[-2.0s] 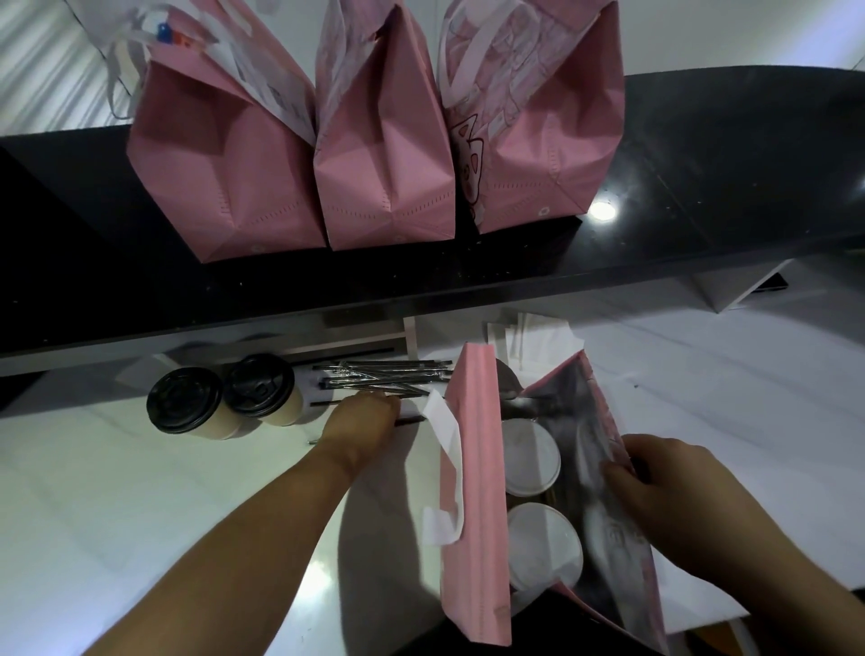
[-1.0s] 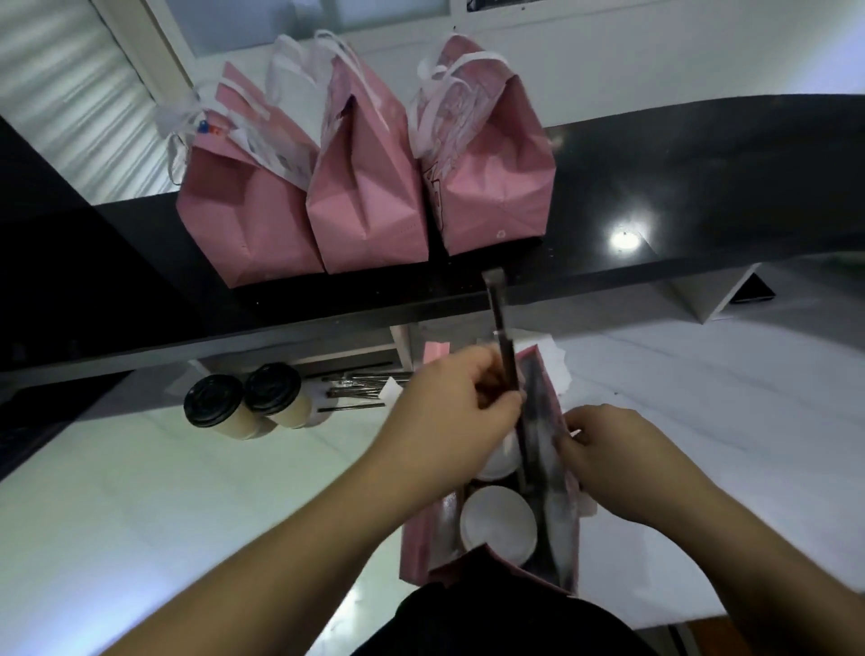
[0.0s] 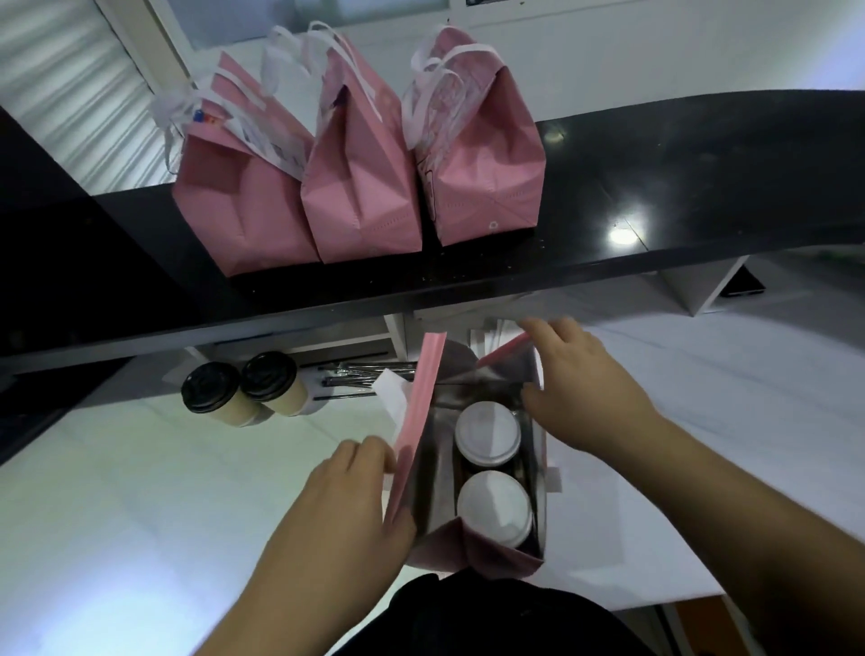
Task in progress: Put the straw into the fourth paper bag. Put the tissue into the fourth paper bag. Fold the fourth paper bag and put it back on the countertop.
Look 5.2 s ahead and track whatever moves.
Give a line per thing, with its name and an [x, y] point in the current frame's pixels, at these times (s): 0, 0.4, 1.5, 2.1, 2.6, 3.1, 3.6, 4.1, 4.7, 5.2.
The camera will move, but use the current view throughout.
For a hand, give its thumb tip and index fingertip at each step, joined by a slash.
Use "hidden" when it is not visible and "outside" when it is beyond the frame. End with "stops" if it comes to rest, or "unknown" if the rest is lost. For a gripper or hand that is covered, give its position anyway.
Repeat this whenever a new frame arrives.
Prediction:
pink paper bag: [473, 460] [457, 454] [459, 445] [459, 437] [457, 439] [455, 451] [442, 464] [441, 467] [462, 475] [464, 483]
white tissue: [525, 345] [525, 345] [525, 345] [507, 353] [550, 329] [549, 341] [426, 453] [440, 490] [450, 483] hidden
left hand: [423, 479]/[400, 480] [352, 423]/[364, 425] [391, 374]/[400, 377] [396, 372]/[405, 378] [392, 371]/[401, 377] [393, 367]/[402, 370] [391, 368]/[398, 374] [392, 382]/[405, 382] [365, 488]/[368, 460] [378, 484]/[368, 443]
right hand: [525, 383]/[520, 323] [534, 374]/[538, 380] [510, 353]/[508, 340] [514, 342]/[516, 349] [561, 309]/[559, 314] [578, 294]/[565, 318] [446, 452]/[433, 440] [463, 461]/[459, 464] [544, 529]/[530, 453] [536, 465]/[540, 428]

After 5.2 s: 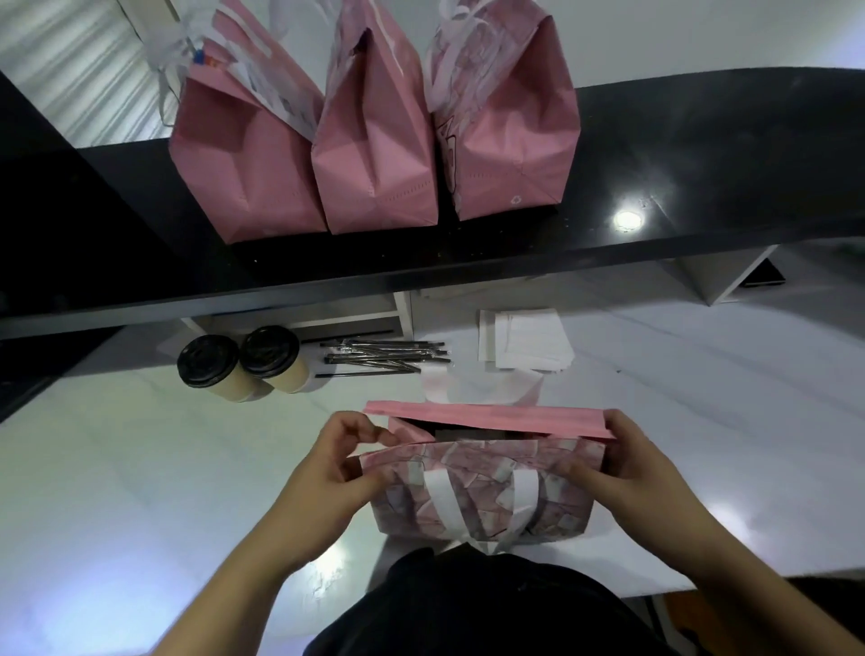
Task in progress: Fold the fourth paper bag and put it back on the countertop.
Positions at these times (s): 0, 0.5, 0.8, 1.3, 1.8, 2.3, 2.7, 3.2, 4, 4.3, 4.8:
pink paper bag: [482, 473] [483, 472] [485, 473] [481, 480] [491, 485] [489, 475] [483, 477] [632, 376] [672, 72] [638, 80] [647, 91]
left hand: [391, 471]/[381, 428] [384, 444]/[393, 430] [401, 472]/[408, 461] [452, 450]/[467, 433] [459, 443]/[465, 431] [380, 430]/[402, 422] [394, 411]/[416, 407] [486, 355]/[496, 324] [651, 181]/[617, 129] [630, 173]/[603, 130] [647, 212]/[620, 160]
right hand: [559, 458]/[565, 420] [577, 463]/[577, 435] [569, 465]/[583, 453] [511, 453]/[512, 441] [562, 451]/[558, 447] [570, 442]/[555, 426] [538, 468]/[526, 449] [712, 340]/[701, 369] outside/[718, 14] [673, 6]/[671, 19] [724, 41]/[759, 21]

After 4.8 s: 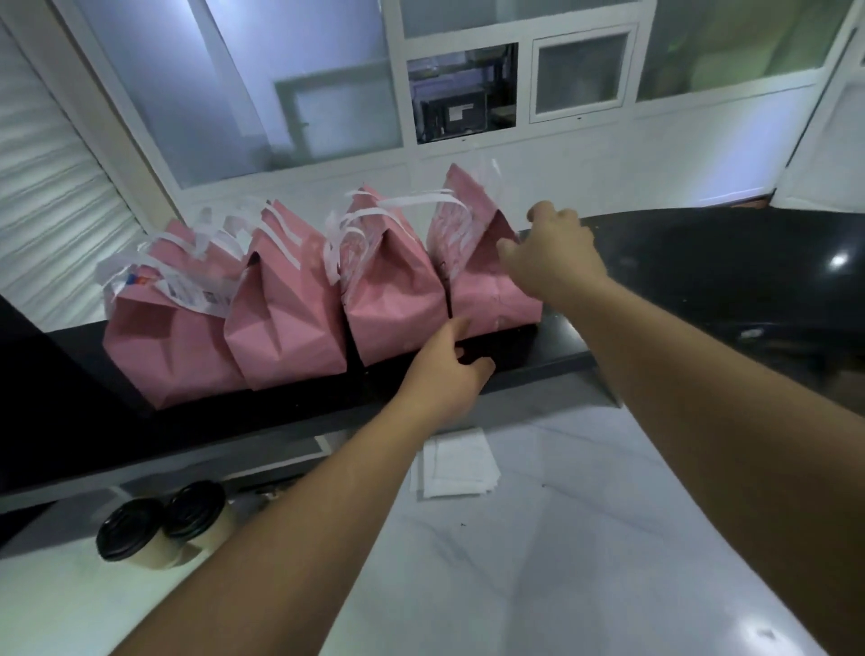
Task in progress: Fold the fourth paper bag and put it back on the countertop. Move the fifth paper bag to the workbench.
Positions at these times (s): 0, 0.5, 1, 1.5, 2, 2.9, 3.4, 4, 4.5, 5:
left hand: [487, 357]/[467, 316] [628, 488]/[624, 432] unknown
right hand: [504, 239]/[533, 220] [704, 486]/[782, 458] unknown

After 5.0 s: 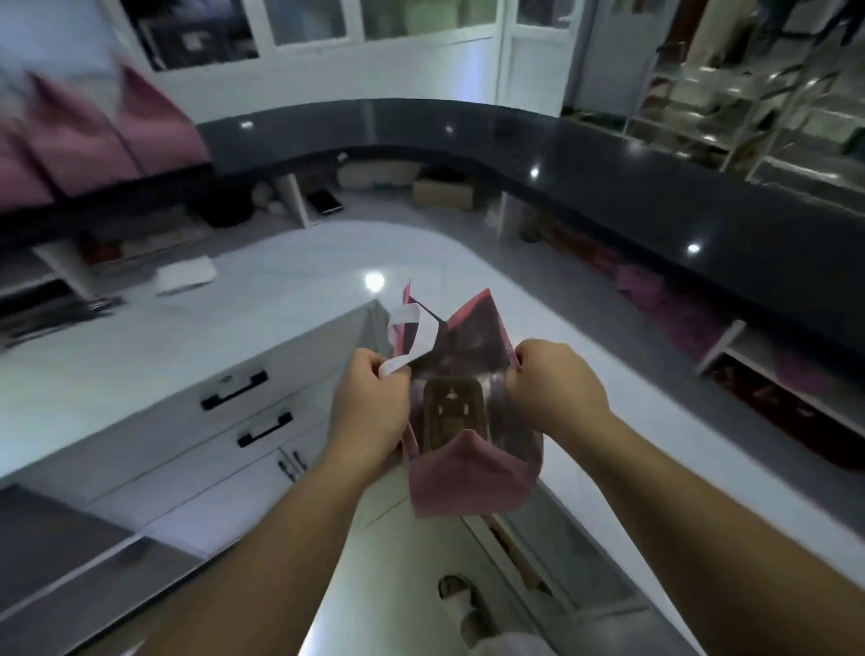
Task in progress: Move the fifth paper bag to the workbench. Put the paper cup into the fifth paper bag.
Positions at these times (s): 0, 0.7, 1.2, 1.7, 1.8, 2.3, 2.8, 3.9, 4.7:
pink paper bag: [466, 413] [217, 392] [39, 419] [15, 376] [10, 367] [19, 353] [53, 356] [51, 372] [53, 353]
paper cup with black lid: hidden outside outside outside outside outside outside outside [36, 319]
left hand: [401, 350]/[398, 372] [82, 361]/[88, 373] outside outside outside outside outside outside [14, 329]/[31, 298]
right hand: [507, 371]/[513, 384] [218, 317]/[233, 331] [22, 347]/[40, 355] [8, 302]/[20, 313] [4, 294]/[15, 306] [4, 283]/[18, 295] [6, 283]/[7, 294] outside/[8, 293] [32, 277]/[38, 285]

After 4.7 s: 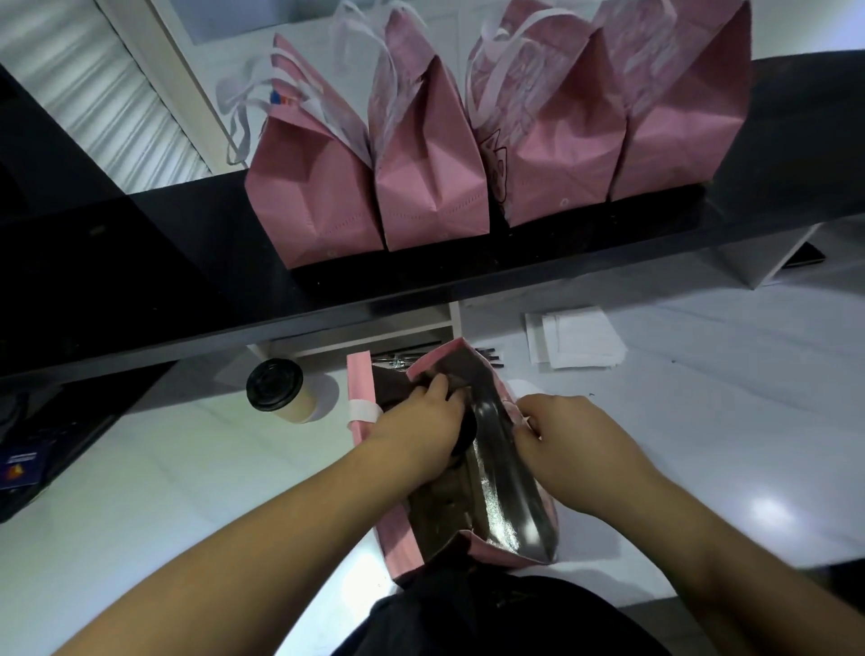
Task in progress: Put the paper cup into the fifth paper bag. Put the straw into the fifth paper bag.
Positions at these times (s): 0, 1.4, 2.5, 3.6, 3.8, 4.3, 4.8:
pink paper bag: [459, 467] [451, 471] [473, 471] [444, 464] [444, 465] [475, 470] [510, 449]
paper cup with black lid: [459, 426] [509, 418] stops
paper cup with black lid: [281, 390] [283, 383] [469, 462] [482, 522] [480, 522] [498, 490] [498, 490]
left hand: [444, 446]/[457, 390] [296, 396]/[266, 366] [466, 503]/[485, 403] [465, 542]/[494, 466] [460, 538]/[493, 473] [482, 415]/[481, 405] [388, 404]/[401, 389]
right hand: [522, 418]/[535, 444] [498, 419]/[506, 444] [521, 419]/[538, 449] [525, 433]/[546, 458] [525, 436]/[529, 454] [539, 422]/[545, 448] [569, 409]/[572, 430]

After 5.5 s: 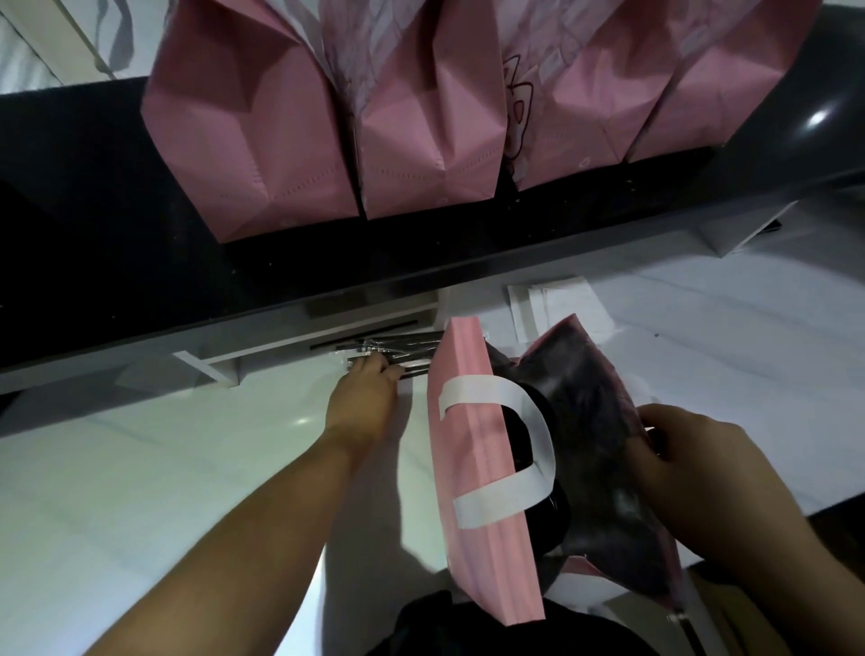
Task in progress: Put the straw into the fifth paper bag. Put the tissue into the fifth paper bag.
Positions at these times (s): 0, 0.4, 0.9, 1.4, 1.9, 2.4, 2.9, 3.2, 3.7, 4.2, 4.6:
pink paper bag: [547, 467] [548, 470] [543, 471] [565, 483] [577, 488] [534, 494] [517, 509] [516, 509] [510, 482] stops
wrapped black straws: [406, 372] [403, 400] [350, 442] [609, 410] hidden hidden hidden hidden hidden hidden hidden
white tissue: [573, 306] [573, 306] [573, 306] [573, 306] [573, 306] [573, 306] [573, 306] [573, 306] [556, 313] [560, 309] [603, 296]
left hand: [385, 395]/[399, 372] [380, 419]/[394, 415] [353, 447]/[353, 452] [608, 425]/[617, 421] [556, 550]/[555, 507] [445, 577]/[433, 537] [420, 410]/[422, 400] [434, 404]/[434, 388] [419, 395]/[425, 384] stops
right hand: [624, 429]/[616, 442] [623, 434]/[613, 440] [606, 432]/[612, 454] [628, 434]/[628, 466] [638, 435]/[644, 427] [579, 353]/[565, 338] [623, 472]/[611, 486] [643, 375]/[627, 391] [569, 333]/[562, 303] [575, 318]/[570, 315] [623, 284]/[615, 295]

